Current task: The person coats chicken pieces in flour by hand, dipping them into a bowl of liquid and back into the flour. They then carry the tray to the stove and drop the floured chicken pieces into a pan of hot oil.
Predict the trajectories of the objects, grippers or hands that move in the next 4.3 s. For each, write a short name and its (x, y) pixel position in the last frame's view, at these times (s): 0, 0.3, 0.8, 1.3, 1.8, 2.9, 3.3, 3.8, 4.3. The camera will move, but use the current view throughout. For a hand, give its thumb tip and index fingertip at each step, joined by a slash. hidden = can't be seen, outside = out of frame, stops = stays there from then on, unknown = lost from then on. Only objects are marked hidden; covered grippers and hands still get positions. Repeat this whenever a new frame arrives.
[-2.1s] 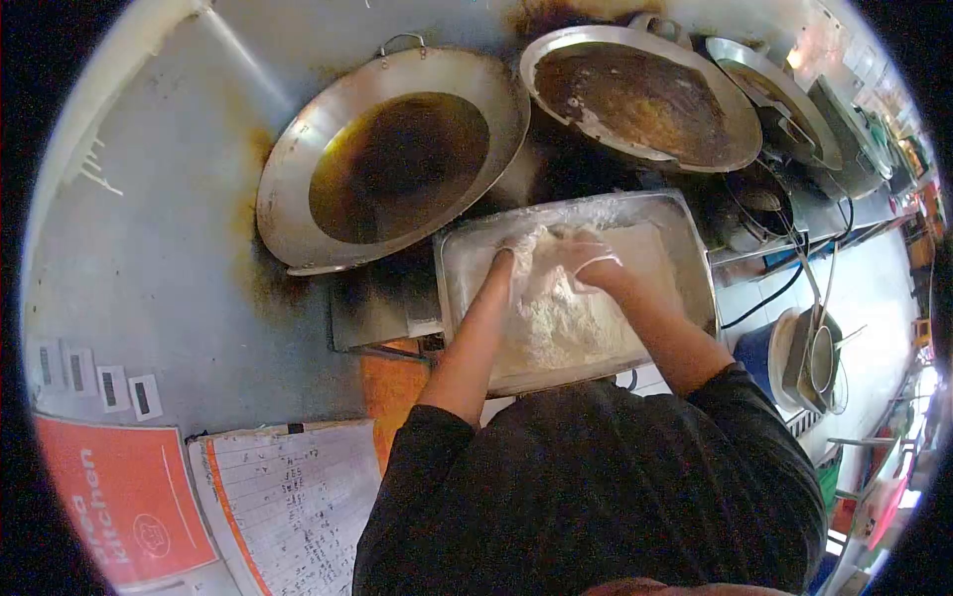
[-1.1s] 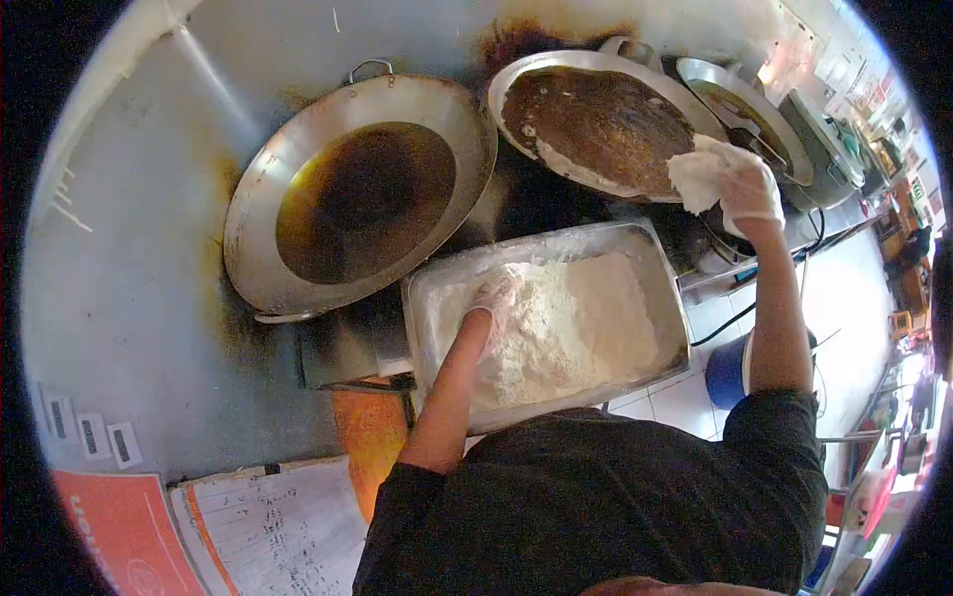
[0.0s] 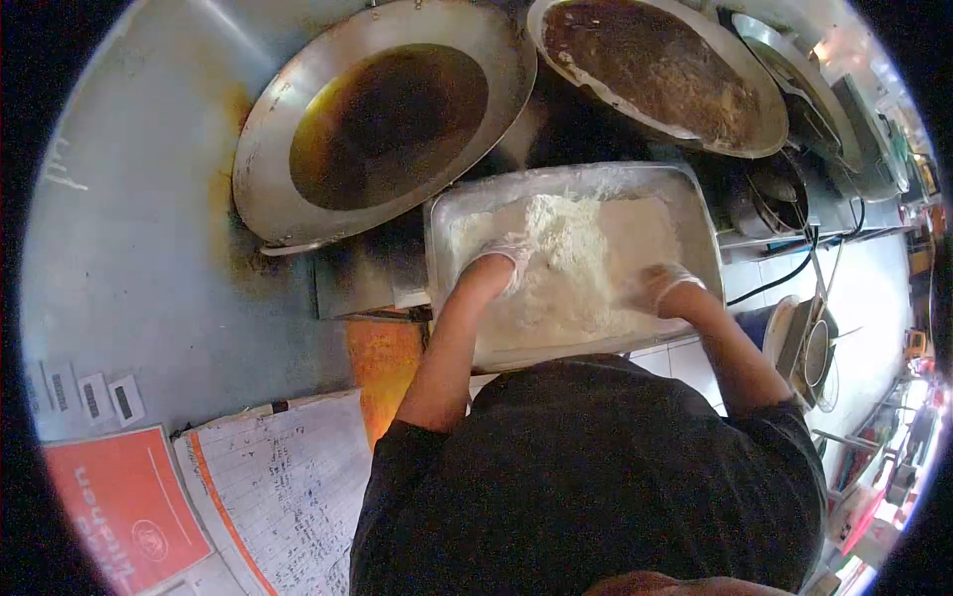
floured chicken piece: hidden hidden hidden (607, 244) (621, 234) (633, 228) (554, 223) (570, 233) (579, 234)
left hand: (523, 250)/(525, 242) (529, 258)/(526, 255) (526, 252)/(525, 247) (533, 235)/(533, 224) (532, 231)/(535, 230) (584, 234)/(599, 236) (531, 221)/(534, 218) (542, 229)/(543, 229) (565, 225)/(560, 214)
right hand: (626, 312)/(625, 285) (550, 272)/(561, 237) (593, 245)/(594, 234) (619, 258)/(611, 242) (651, 246)/(645, 230) (657, 238)/(647, 209) (617, 287)/(615, 275) (620, 251)/(608, 230) (602, 250)/(586, 235)

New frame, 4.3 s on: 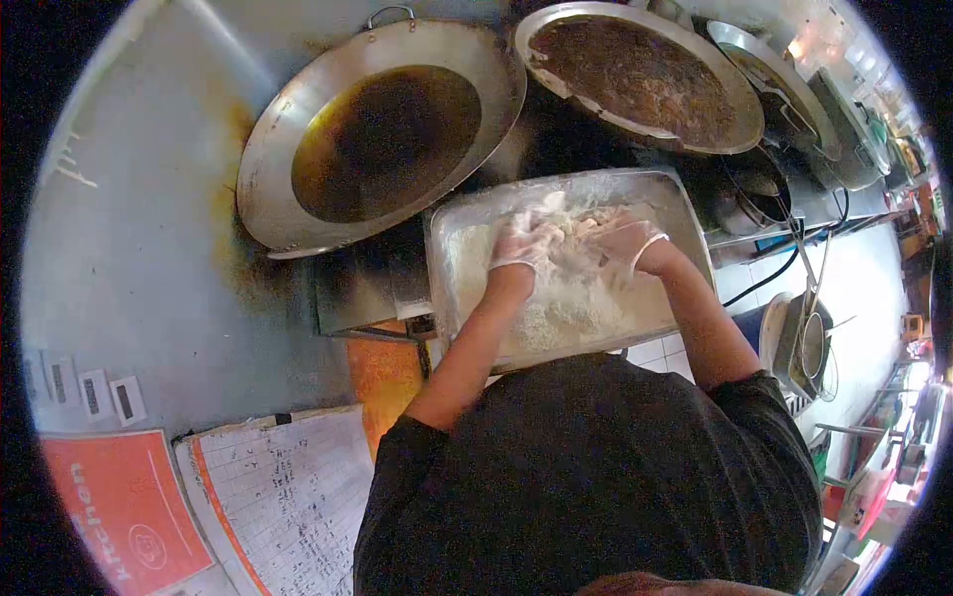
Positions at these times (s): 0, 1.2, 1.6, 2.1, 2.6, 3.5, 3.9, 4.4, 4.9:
floured chicken piece: (573, 235) (635, 98) hidden hidden hidden hidden hidden hidden hidden
floured chicken piece: hidden hidden hidden hidden hidden (658, 211) (671, 235) (679, 240) (738, 154)
left hand: (559, 226)/(554, 217) (556, 248)/(558, 238) (536, 266)/(534, 265) (519, 276)/(513, 275) (526, 282)/(520, 277) (517, 298)/(526, 280) (526, 286)/(523, 273) (523, 281)/(512, 268) (524, 284)/(514, 274)
right hand: (595, 250)/(579, 237) (633, 94)/(641, 94) (640, 54)/(633, 50) (591, 279)/(597, 262) (603, 234)/(598, 225) (678, 224)/(665, 200) (683, 237)/(676, 225) (690, 241)/(689, 233) (755, 147)/(745, 135)

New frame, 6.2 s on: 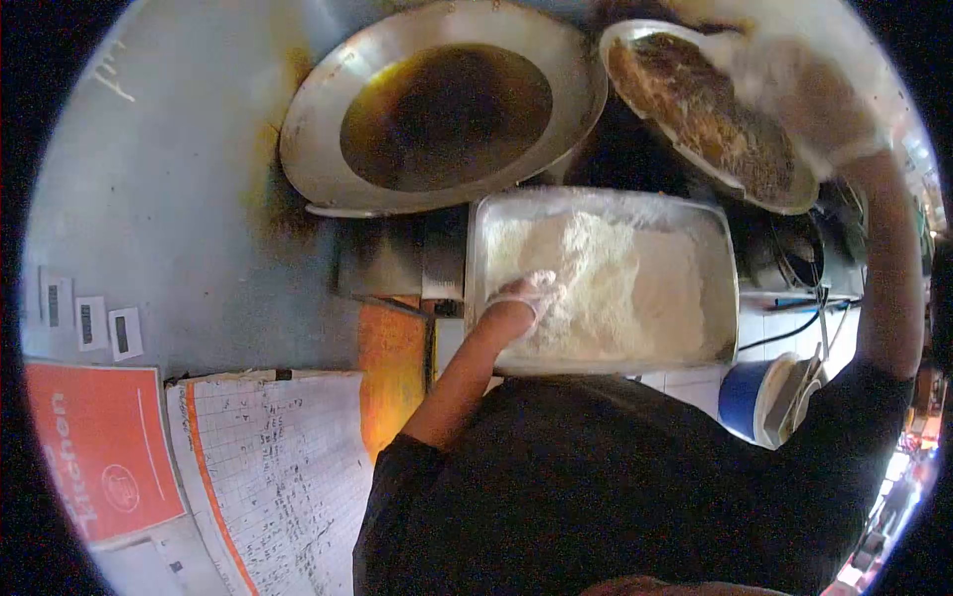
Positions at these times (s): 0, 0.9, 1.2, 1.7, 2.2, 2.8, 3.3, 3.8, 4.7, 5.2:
floured chicken piece: hidden hidden hidden (699, 278) (713, 277) (767, 100) (726, 92) hidden hidden hidden
left hand: (557, 293)/(548, 280) (545, 279)/(536, 274) (554, 277)/(541, 271) (554, 284)/(544, 272) (547, 282)/(542, 270) (544, 297)/(541, 284) (541, 305)/(540, 285) (546, 305)/(529, 299) (543, 282)/(538, 262) (568, 259)/(575, 269)
right hand: (758, 88)/(749, 65) (565, 251)/(571, 235) (619, 229)/(630, 220) (712, 278)/(710, 273) (725, 277)/(729, 263) (775, 97)/(786, 98) (745, 63)/(745, 59) (918, 264)/(918, 234) (560, 285)/(569, 270) (619, 265)/(610, 249)

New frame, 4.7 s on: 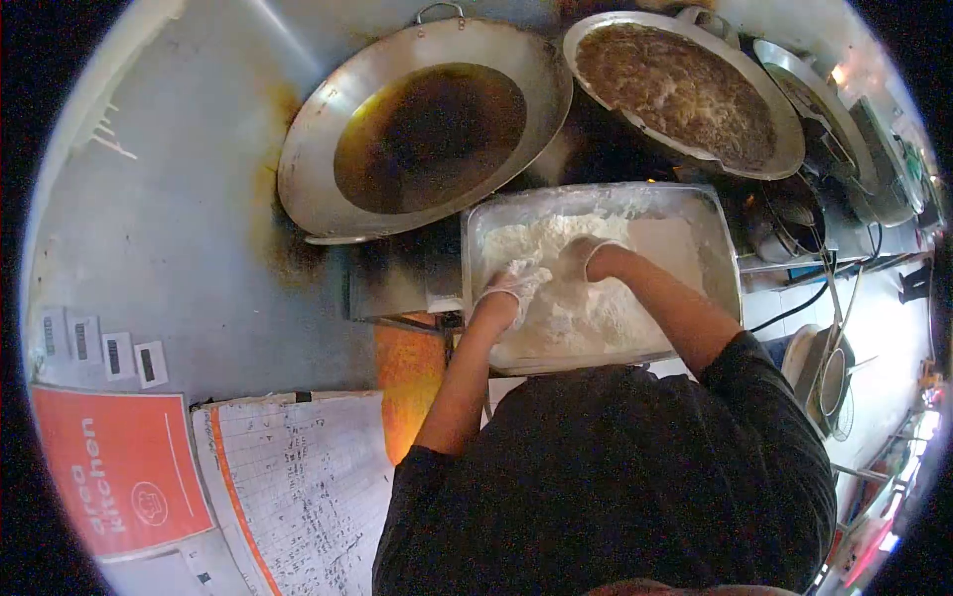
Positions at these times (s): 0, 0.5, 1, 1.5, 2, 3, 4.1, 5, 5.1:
floured chicken piece: hidden (585, 242) (590, 260) (704, 238) (702, 243) (739, 86) hidden hidden hidden
left hand: (538, 283)/(532, 265) (561, 259)/(570, 267) (571, 259)/(577, 253) (529, 258)/(537, 247) (530, 258)/(535, 250) (525, 279)/(518, 270) (553, 302)/(544, 287) (570, 299)/(564, 293) (587, 307)/(587, 285)
right hand: (555, 285)/(564, 269) (610, 257)/(599, 242) (601, 266)/(594, 247) (716, 235)/(716, 233) (715, 236)/(719, 234) (747, 78)/(752, 81) (716, 308)/(708, 293) (619, 304)/(609, 291) (617, 305)/(609, 292)

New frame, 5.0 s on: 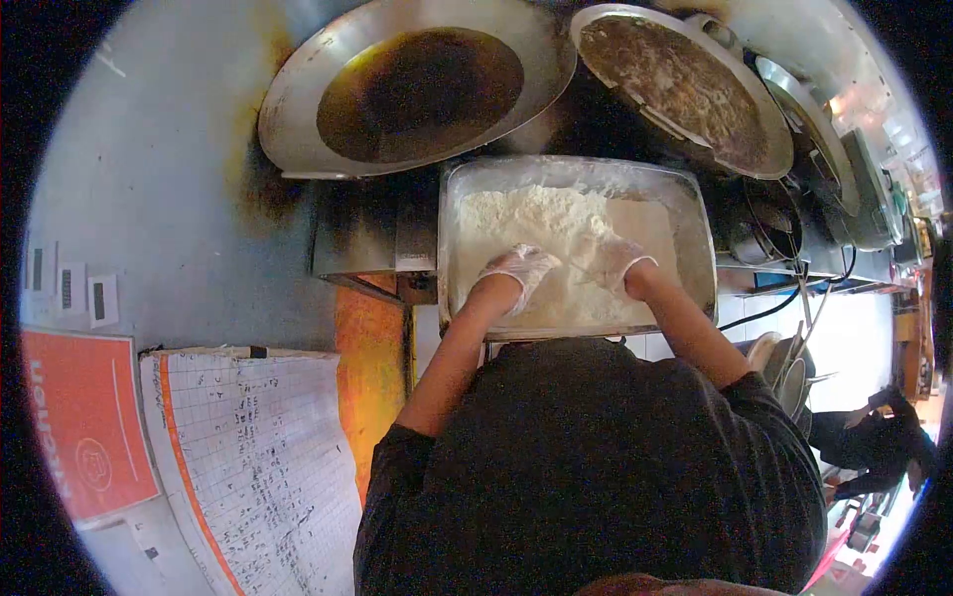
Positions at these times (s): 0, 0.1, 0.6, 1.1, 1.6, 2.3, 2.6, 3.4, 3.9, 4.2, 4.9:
floured chicken piece: (576, 259) (582, 260) (571, 249) (619, 237) (678, 234) (690, 235) (701, 222) (669, 50) (656, 51) hidden hidden
left hand: (549, 266)/(541, 261) (566, 275)/(567, 255) (547, 234)/(552, 231) (531, 220)/(531, 217) (519, 214)/(526, 215) (522, 220)/(521, 211) (521, 223)/(514, 215) (516, 225)/(506, 219) (522, 255)/(523, 243) (531, 278)/(542, 264) (508, 271)/(510, 261)
right hand: (596, 279)/(587, 265) (595, 279)/(587, 265) (591, 262)/(577, 243) (630, 249)/(626, 236) (690, 232)/(691, 230) (700, 235)/(700, 231) (733, 208)/(732, 206) (667, 37)/(687, 45) (653, 24)/(663, 34) outside (596, 287)/(591, 270)

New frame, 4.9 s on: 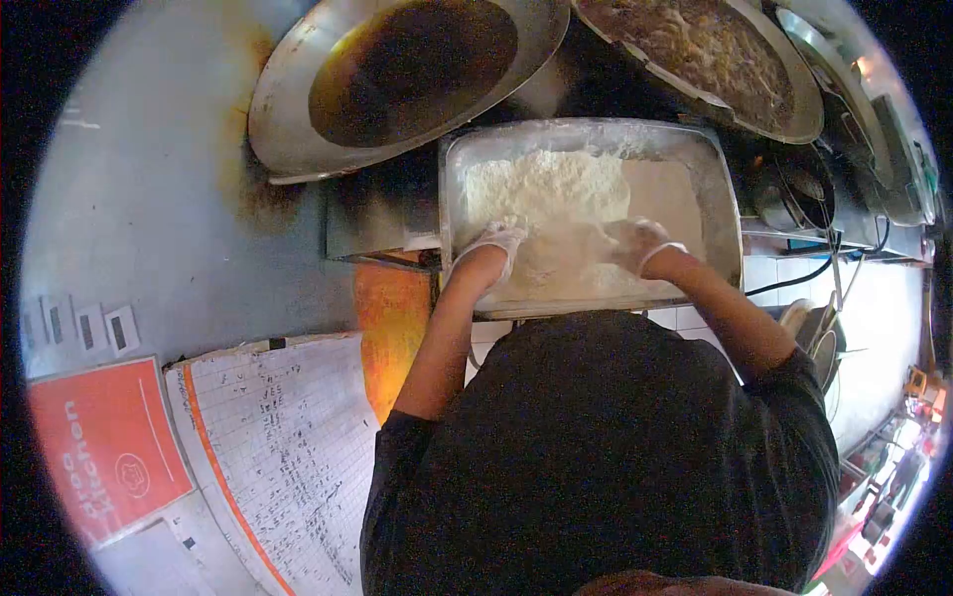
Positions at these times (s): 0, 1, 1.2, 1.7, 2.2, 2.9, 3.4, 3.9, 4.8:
floured chicken piece: hidden (547, 222) (560, 195) (611, 195) (697, 194) (785, 88) (745, 96) (755, 108) hidden
left hand: (517, 244)/(520, 233) (510, 218)/(513, 198) (534, 204)/(535, 195) (563, 192)/(554, 196) (531, 192)/(543, 191) (529, 206)/(535, 201) (527, 207)/(536, 199) (523, 219)/(530, 206) (506, 211)/(503, 196)
right hand: (610, 259)/(606, 239) (560, 239)/(566, 211) (573, 207)/(568, 170) (638, 202)/(637, 182) (702, 199)/(700, 194) (802, 88)/(796, 68) (755, 95)/(752, 90) (769, 215)/(766, 214) (556, 245)/(562, 231)

